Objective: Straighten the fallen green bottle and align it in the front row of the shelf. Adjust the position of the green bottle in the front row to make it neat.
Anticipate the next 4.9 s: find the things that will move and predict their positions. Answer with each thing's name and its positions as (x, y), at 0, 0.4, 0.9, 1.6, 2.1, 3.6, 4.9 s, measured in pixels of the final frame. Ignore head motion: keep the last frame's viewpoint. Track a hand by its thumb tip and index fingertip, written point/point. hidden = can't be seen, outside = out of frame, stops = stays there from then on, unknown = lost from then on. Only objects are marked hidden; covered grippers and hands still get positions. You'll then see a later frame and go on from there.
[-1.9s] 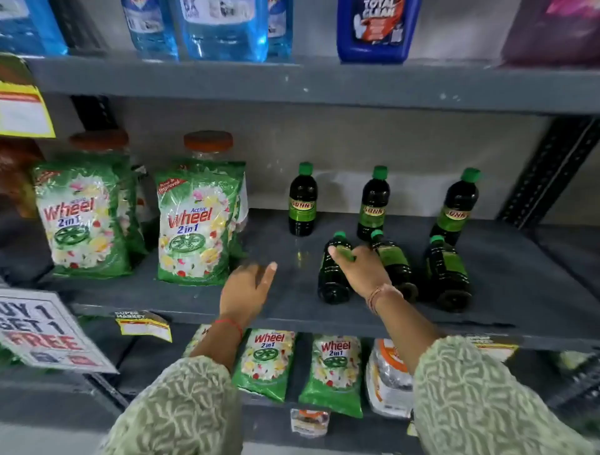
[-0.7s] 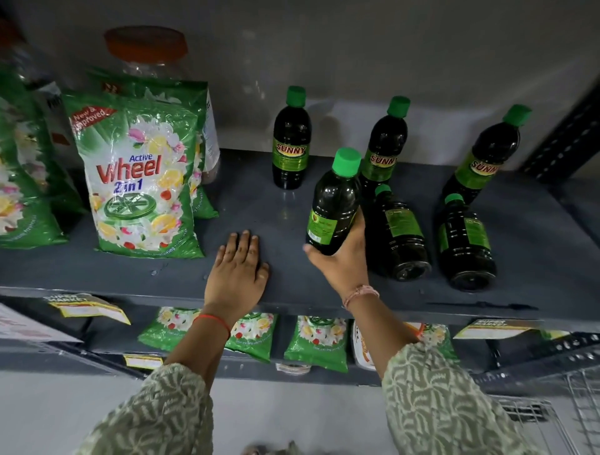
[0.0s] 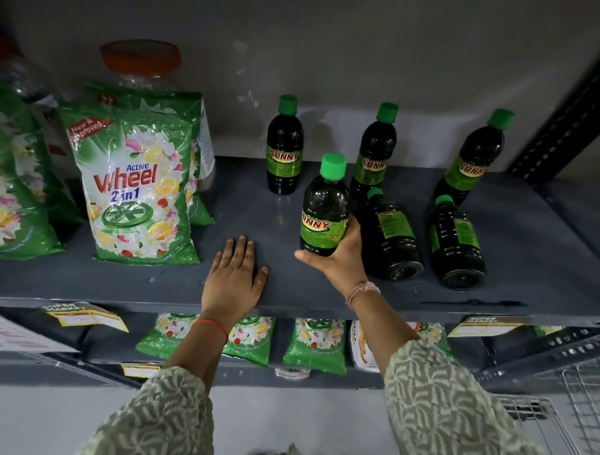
dark Sunny bottle with green cap: (325, 210) (320, 218) (323, 242) stops
dark Sunny bottle with green cap: (393, 235) (393, 235) (393, 235) (391, 216) (390, 206) (382, 210) (384, 247)
dark Sunny bottle with green cap: (455, 243) (455, 243) (455, 243) (455, 243) (455, 243) (455, 243) (459, 219)
left hand: (263, 263)/(248, 235) (264, 263)/(249, 236) (264, 265)/(253, 238) (271, 263)/(260, 238) (271, 264)/(260, 238) (274, 264)/(269, 240) (277, 267)/(270, 242)
right hand: (297, 255)/(335, 216) (309, 264)/(325, 234) (313, 289)/(330, 250) (367, 229)/(407, 221) (355, 240)/(407, 215) (367, 252)/(383, 221) (431, 230)/(468, 235)

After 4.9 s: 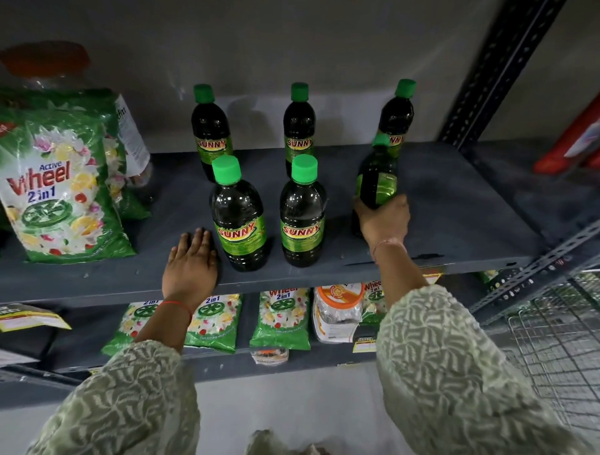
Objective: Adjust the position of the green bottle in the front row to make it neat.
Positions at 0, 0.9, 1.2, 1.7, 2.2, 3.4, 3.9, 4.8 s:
dark Sunny bottle with green cap: (303, 217) (303, 217) (303, 217) (303, 217) (303, 217) (303, 217) (298, 215) (322, 208)
dark Sunny bottle with green cap: (377, 185) (360, 182) (360, 182) (356, 180) (355, 181) (363, 211) (366, 208) (436, 202)
left hand: (212, 249)/(205, 228) (212, 249)/(205, 226) (213, 249)/(205, 227) (212, 249)/(204, 226) (213, 248)/(206, 226) (295, 278)/(268, 260) (319, 256)/(291, 239) (342, 249)/(307, 236)
right hand: (352, 197)/(388, 199) (325, 216)/(376, 189) (326, 218)/(378, 189) (333, 224)/(362, 199) (330, 226)/(368, 199) (337, 260)/(371, 215) (347, 251)/(373, 223) (407, 244)/(428, 222)

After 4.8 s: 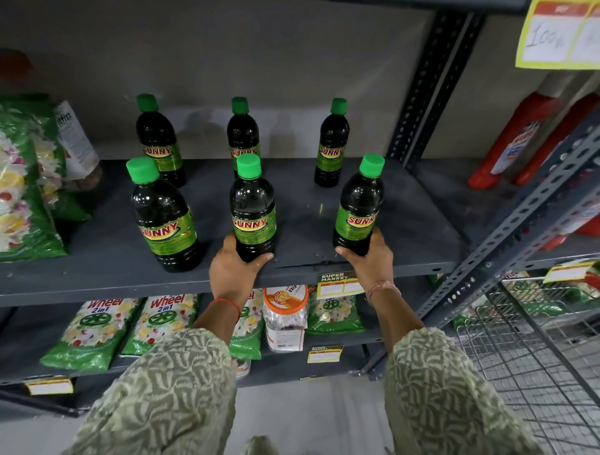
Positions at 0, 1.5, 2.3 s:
dark Sunny bottle with green cap: (164, 220) (145, 220) (121, 219)
left hand: (272, 252)/(241, 239) (182, 256)/(149, 244) (159, 257)/(123, 242)
right hand: (337, 248)/(359, 228) (245, 257)/(271, 230) (246, 258)/(271, 234)

